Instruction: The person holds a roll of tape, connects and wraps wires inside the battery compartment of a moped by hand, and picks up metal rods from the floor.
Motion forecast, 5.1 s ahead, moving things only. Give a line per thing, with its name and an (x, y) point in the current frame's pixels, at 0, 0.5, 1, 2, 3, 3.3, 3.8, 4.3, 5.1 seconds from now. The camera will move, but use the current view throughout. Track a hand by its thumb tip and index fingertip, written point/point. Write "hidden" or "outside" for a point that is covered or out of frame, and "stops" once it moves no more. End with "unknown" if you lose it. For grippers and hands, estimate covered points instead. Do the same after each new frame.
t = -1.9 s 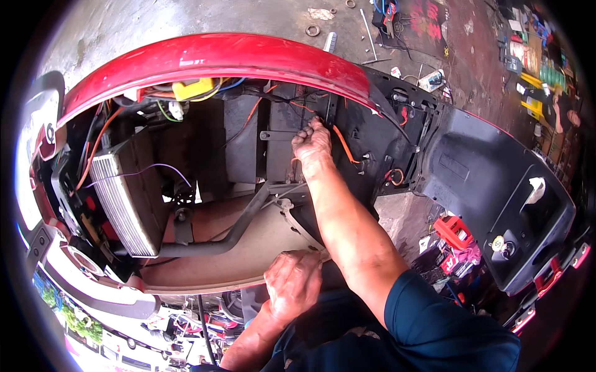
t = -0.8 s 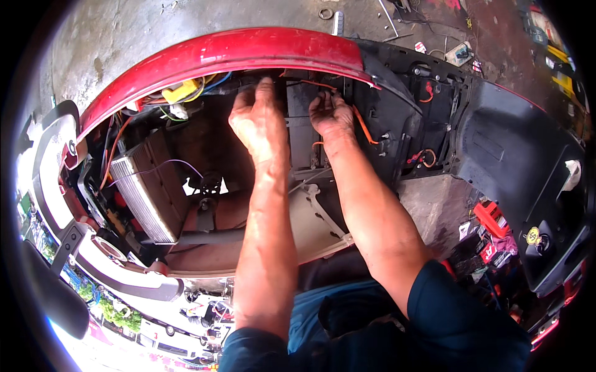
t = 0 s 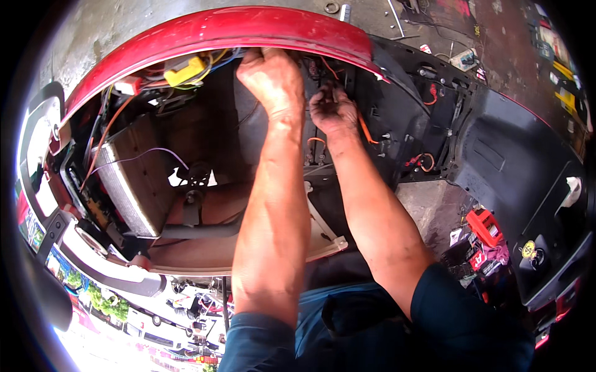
left hand: (276, 37)/(281, 53) (279, 41)/(275, 41) (280, 55)/(274, 62) (295, 41)/(301, 41) (275, 276)/(273, 265) (255, 286)/(253, 277) (263, 294)/(259, 287) (231, 285)/(232, 282) (222, 293)/(224, 290)
right hand: (341, 82)/(336, 80) (341, 69)/(339, 66) (343, 71)/(342, 69) (341, 65)/(335, 62) (410, 233)/(410, 225) (398, 243)/(398, 236) (405, 245)/(402, 240) (386, 260)/(384, 255) (370, 261)/(367, 257)

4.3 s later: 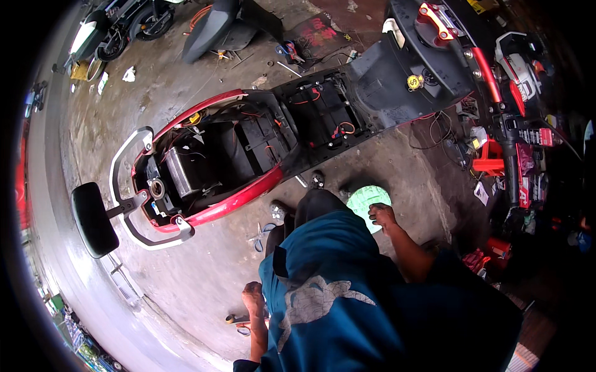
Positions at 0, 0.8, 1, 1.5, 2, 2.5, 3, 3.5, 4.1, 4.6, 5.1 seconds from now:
left hand: (258, 285)/(259, 284) (247, 283)/(249, 283) (245, 277)/(246, 277) (248, 273)/(249, 273) (253, 269)/(256, 270) (259, 268)/(261, 266) (272, 270)/(274, 268) (266, 268)/(269, 266) (306, 251)/(307, 255) (314, 250)/(314, 252) (309, 251)/(309, 253)
right hand: (372, 210)/(369, 208) (364, 221)/(360, 221) (363, 222)/(360, 221) (366, 223)/(363, 223) (372, 212)/(369, 211) (382, 212)/(378, 209) (384, 180)/(384, 179) (355, 168)/(359, 163) (256, 140)/(256, 137) (253, 143)/(254, 144) (254, 147)/(257, 144)

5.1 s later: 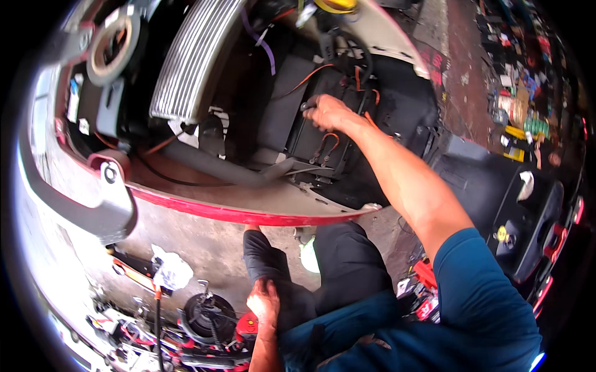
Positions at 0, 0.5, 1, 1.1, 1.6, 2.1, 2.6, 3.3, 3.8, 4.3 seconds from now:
left hand: (270, 281)/(267, 281) (207, 260)/(207, 258) (172, 256)/(172, 253) (176, 249)/(176, 246) (195, 275)/(195, 271) (211, 272)/(211, 270) (202, 281)/(201, 277) (213, 277)/(213, 276) (212, 278)/(212, 277) (217, 276)/(218, 276)
right hand: (307, 112)/(309, 109) (381, 260)/(377, 258) (349, 302)/(350, 305) (352, 298)/(350, 297) (375, 284)/(372, 281) (376, 285)/(372, 283) (377, 284)/(373, 282) (381, 274)/(379, 268) (366, 279)/(362, 277) (378, 279)/(374, 276)

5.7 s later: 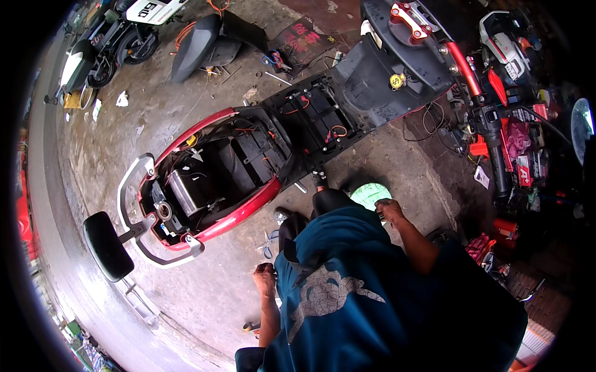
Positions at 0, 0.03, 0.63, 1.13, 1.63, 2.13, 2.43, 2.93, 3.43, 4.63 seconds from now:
green round stool: (371, 197) (371, 197) (371, 197) (371, 197) (371, 197) (371, 197) (371, 197) (364, 203) (359, 208) (348, 201)
left hand: (271, 264)/(272, 264) (271, 264)/(272, 264) (269, 263)/(271, 264) (269, 262)/(271, 262) (273, 259)/(276, 263) (273, 269)/(275, 269) (278, 278)/(282, 276) (335, 293)/(336, 293) (311, 216)/(307, 214) (324, 197)/(322, 196)
right hand: (378, 206)/(375, 205) (378, 206)/(375, 205) (376, 205)/(373, 203) (374, 203)/(373, 202) (356, 198)/(360, 198) (356, 237)/(355, 234) (347, 244)/(349, 239) (335, 214)/(338, 210) (354, 201)/(350, 196) (331, 197)/(331, 195)

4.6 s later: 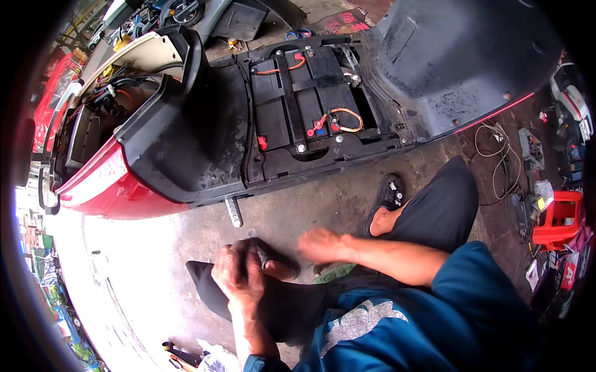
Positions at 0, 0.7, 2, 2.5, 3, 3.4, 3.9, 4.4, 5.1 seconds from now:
left hand: (252, 248)/(247, 242) (325, 210)/(323, 200) (241, 157)/(238, 151) (250, 178)/(244, 172) (260, 167)/(258, 163) (200, 263)/(202, 261) (201, 311)/(202, 310) (206, 316)/(205, 311) (167, 307)/(167, 306)
right hand: (306, 255)/(308, 251) (318, 134)/(322, 130) (297, 126)/(298, 125) (346, 83)/(345, 80) (283, 88)/(277, 83) (187, 221)/(186, 218) (226, 261)/(223, 254) (221, 253)/(220, 247) (222, 252)/(221, 243)

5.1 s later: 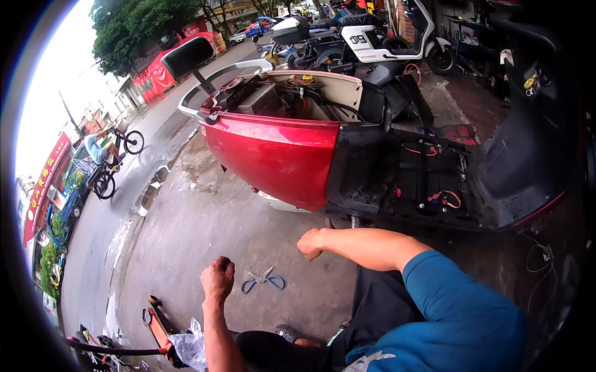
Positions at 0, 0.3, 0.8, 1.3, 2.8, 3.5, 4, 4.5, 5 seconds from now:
left hand: (232, 266)/(230, 265) (252, 290)/(249, 287) (264, 276)/(260, 271) (249, 282)/(249, 278) stops
right hand: (312, 258)/(312, 252) (317, 254)/(318, 249) (319, 252)/(319, 248) (300, 251)/(295, 249) stops

